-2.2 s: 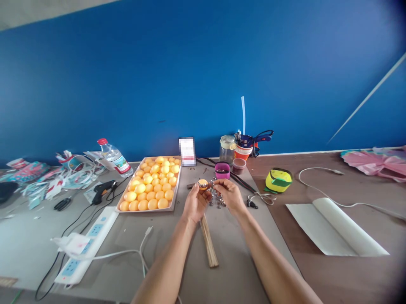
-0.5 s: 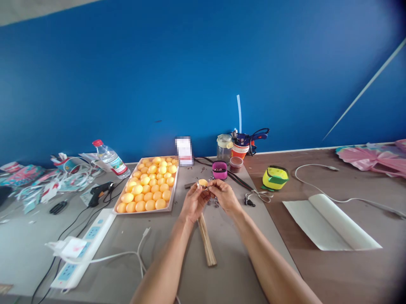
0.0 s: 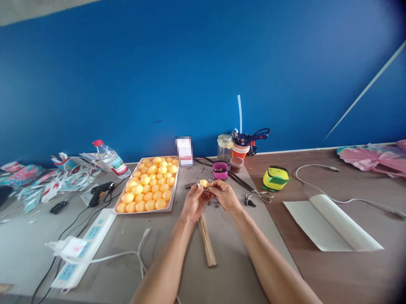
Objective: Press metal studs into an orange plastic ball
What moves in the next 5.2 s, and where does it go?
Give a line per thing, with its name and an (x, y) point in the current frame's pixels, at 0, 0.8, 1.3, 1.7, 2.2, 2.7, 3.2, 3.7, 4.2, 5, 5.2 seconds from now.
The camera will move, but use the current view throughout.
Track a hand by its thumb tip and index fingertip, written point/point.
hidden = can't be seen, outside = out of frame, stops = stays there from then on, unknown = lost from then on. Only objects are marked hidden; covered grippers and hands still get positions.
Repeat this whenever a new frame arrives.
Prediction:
small metal stud: hidden hidden hidden hidden hidden hidden (216, 189) (213, 183) (209, 184) hidden hidden
left hand: (204, 186)/(204, 184) (204, 186)/(205, 185) (205, 187)/(205, 184) (205, 187)/(206, 185) (198, 184)/(198, 178) (209, 189)/(203, 178) (209, 188)/(203, 177) (206, 187)/(203, 183) stops
right hand: (208, 188)/(209, 187) (208, 188)/(211, 190) (208, 188)/(211, 191) (208, 186)/(213, 187) (218, 194)/(215, 193) (220, 191)/(217, 192) (221, 191)/(218, 191) (215, 184)/(216, 184) (210, 188)/(211, 187) stops

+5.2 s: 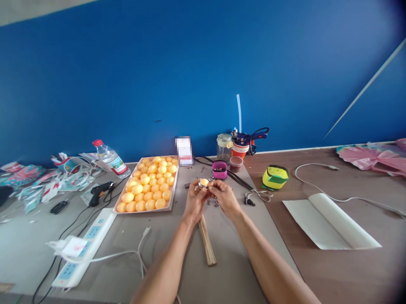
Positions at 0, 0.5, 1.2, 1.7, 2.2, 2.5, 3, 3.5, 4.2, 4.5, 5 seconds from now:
left hand: (207, 188)/(201, 182) (208, 189)/(202, 183) (198, 183)/(201, 183) (198, 183)/(200, 183) (200, 184)/(202, 183) (203, 185)/(204, 183) (205, 186)/(205, 182) stops
right hand: (209, 188)/(210, 187) (208, 187)/(212, 188) (219, 193)/(216, 193) (219, 188)/(217, 188) (212, 185)/(211, 183) (209, 186)/(211, 187) stops

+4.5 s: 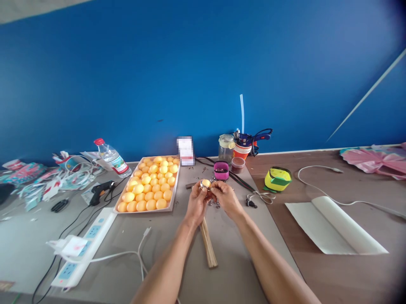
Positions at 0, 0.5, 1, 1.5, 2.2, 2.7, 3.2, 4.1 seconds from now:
left hand: (208, 188)/(206, 182) (209, 188)/(207, 182) (202, 185)/(204, 183) (198, 184)/(200, 177) (202, 185)/(202, 182) (203, 185)/(204, 181) stops
right hand: (212, 189)/(212, 190) (210, 188)/(214, 189) (220, 189)/(217, 191) (220, 193)/(217, 194) (222, 188)/(221, 190) (221, 191)/(219, 193) (221, 184)/(221, 185) (211, 188)/(212, 189)

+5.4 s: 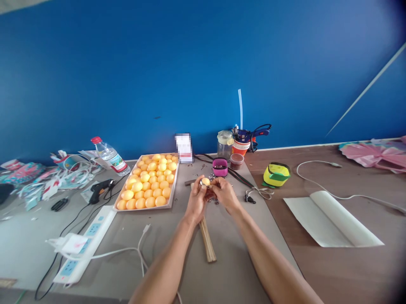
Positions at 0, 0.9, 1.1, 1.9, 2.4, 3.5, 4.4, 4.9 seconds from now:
right hand: (209, 185)/(212, 186) (221, 187)/(218, 189) (221, 184)/(217, 186) (219, 183)/(220, 183) (217, 179)/(219, 181) (211, 186)/(212, 185) stops

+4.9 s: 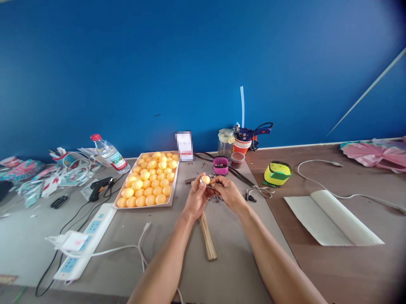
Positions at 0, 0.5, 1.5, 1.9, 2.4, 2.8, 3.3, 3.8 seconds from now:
right hand: (211, 184)/(212, 185) (210, 183)/(212, 184) (221, 184)/(218, 186) (218, 181)/(214, 180) (216, 180)/(215, 178) (216, 179)/(217, 181) (213, 182)/(214, 183) (210, 183)/(212, 185)

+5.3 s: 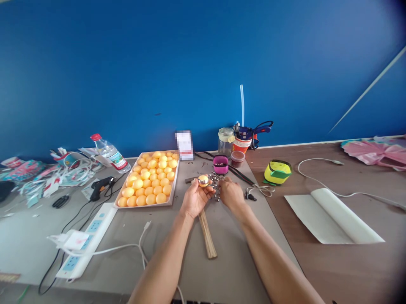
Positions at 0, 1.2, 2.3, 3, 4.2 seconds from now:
left hand: (198, 178)/(207, 177) (203, 181)/(203, 177) (206, 182)/(206, 176) stops
right hand: (223, 188)/(220, 188) (212, 181)/(213, 180) (210, 183)/(211, 183) stops

